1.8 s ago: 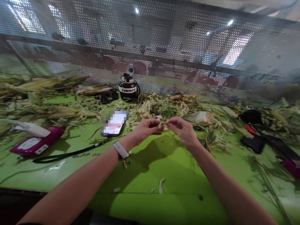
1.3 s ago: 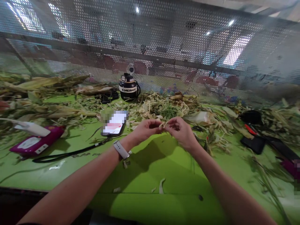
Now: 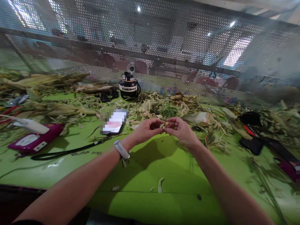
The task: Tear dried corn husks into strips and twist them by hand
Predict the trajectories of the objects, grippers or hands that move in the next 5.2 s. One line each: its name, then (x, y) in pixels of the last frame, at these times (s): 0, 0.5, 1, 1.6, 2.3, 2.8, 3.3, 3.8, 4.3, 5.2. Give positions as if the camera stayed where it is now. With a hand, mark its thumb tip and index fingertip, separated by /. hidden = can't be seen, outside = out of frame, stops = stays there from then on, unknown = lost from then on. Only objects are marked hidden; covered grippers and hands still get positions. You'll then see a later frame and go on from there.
right hand: (164, 129)/(168, 122) (166, 130)/(168, 123) (167, 130)/(167, 122) (168, 123)/(168, 126) (170, 120)/(171, 124) (168, 124)/(169, 126) (167, 125)/(169, 126) (164, 128)/(165, 121) (168, 124)/(169, 129) (168, 123)/(170, 126)

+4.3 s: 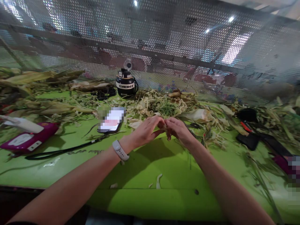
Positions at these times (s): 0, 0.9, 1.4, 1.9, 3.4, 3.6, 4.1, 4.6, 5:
star-shaped twisted corn husk piece: (165, 125) (164, 124) (165, 123) (164, 122) (162, 120) (158, 116) (163, 121) (166, 123) (165, 127)
left hand: (164, 132)/(165, 126) (164, 127)/(163, 127) (163, 123)/(159, 131) (166, 126)/(161, 131) (162, 120)/(157, 129) (158, 116)/(155, 126) (163, 121)/(161, 125) (166, 125)/(163, 126) (166, 127)/(165, 128)
right hand: (166, 121)/(167, 126) (166, 120)/(168, 123) (168, 116)/(171, 121) (166, 118)/(169, 123) (165, 117)/(165, 129) (167, 117)/(167, 128) (164, 119)/(167, 129) (168, 118)/(171, 129) (166, 119)/(167, 129)

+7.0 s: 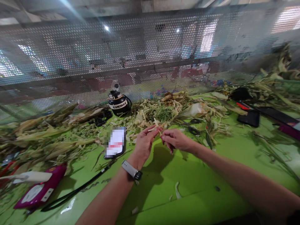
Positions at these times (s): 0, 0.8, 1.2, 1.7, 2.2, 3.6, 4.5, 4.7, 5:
star-shaped twisted corn husk piece: (156, 128) (160, 127) (158, 126) (158, 128) (167, 133) (164, 131) (157, 126) (157, 128) (158, 128)
left hand: (160, 129)/(156, 125) (159, 128)/(160, 128) (161, 128)/(160, 125) (166, 131)/(165, 130) (172, 137)/(171, 139) (169, 134)/(167, 138) (162, 128)/(161, 128) (162, 129)/(158, 127) (158, 126)/(158, 126)
right hand: (161, 138)/(164, 143) (163, 129)/(166, 136) (160, 134)/(164, 140) (164, 129)/(173, 138) (166, 126)/(172, 136) (165, 126)/(171, 134) (160, 133)/(163, 140) (160, 136)/(164, 143) (161, 133)/(166, 142)

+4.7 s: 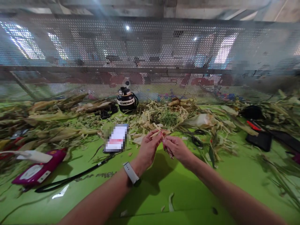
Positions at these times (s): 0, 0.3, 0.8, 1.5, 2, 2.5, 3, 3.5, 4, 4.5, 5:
star-shaped twisted corn husk piece: (160, 131) (161, 132) (165, 137) (164, 134) (169, 148) (170, 143) (160, 132) (160, 134) stops
left hand: (165, 134)/(161, 130) (162, 130)/(162, 130) (168, 134)/(167, 135) (163, 131)/(166, 133) (175, 146)/(172, 149) (170, 138)/(174, 143) (161, 131)/(162, 131) (160, 131)/(162, 129) (159, 132)/(159, 133) (162, 135)/(165, 130) (162, 133)/(160, 133)
right hand: (161, 140)/(165, 148) (164, 138)/(167, 148) (168, 134)/(171, 143) (175, 131)/(175, 142) (164, 138)/(161, 139) (174, 124)/(171, 127) (164, 135)/(167, 151) (167, 139)/(165, 145) (166, 135)/(170, 143) (166, 135)/(170, 143) (171, 128)/(171, 136)

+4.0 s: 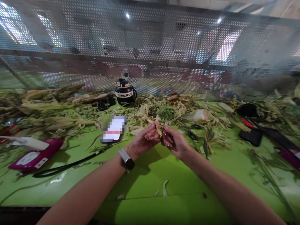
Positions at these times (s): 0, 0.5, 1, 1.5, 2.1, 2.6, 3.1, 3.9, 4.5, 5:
star-shaped twisted corn husk piece: (158, 127) (159, 128) (159, 128) (160, 130) (162, 152) stops
left hand: (157, 124)/(157, 125) (160, 127)/(162, 123) (159, 126)/(157, 126) (160, 130)/(160, 128) (148, 121)/(148, 119) (148, 120)/(148, 118) (154, 118)/(155, 118) (156, 131)/(158, 128) (156, 131)/(158, 131) (156, 130)/(159, 133)
right hand: (163, 127)/(166, 135) (163, 128)/(166, 135) (168, 121)/(168, 130) (167, 123)/(169, 129) (175, 117)/(173, 125) (188, 110)/(188, 114) (179, 112)/(180, 114) (195, 104)/(194, 105) (183, 98)/(184, 97) (169, 104)/(169, 103)

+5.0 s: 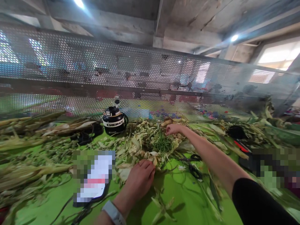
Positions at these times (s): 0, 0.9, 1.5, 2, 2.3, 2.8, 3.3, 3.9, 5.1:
clump of thin green husk shreds: (163, 142) (194, 165) (191, 163) stops
crumpled tan corn husk piece: hidden hidden (173, 121) (169, 163) stops
pale corn husk strip: hidden (136, 143) (136, 143) (136, 143) (136, 143) (136, 143) (137, 139) (153, 150) hidden
left hand: (153, 170)/(156, 172) (149, 169)/(151, 165) (149, 169)/(150, 164) (147, 169)/(150, 165) (149, 168)/(151, 163) (158, 177)/(160, 176) (156, 176)/(158, 177) (148, 149)/(143, 137) (164, 137)/(167, 125)
right hand: (164, 130)/(164, 129) (182, 148)/(185, 152) (178, 119)/(175, 118) (185, 131)/(181, 131) (186, 136)/(185, 134) (167, 139)/(164, 140) (139, 136)/(140, 136) (162, 151)/(161, 153) unknown

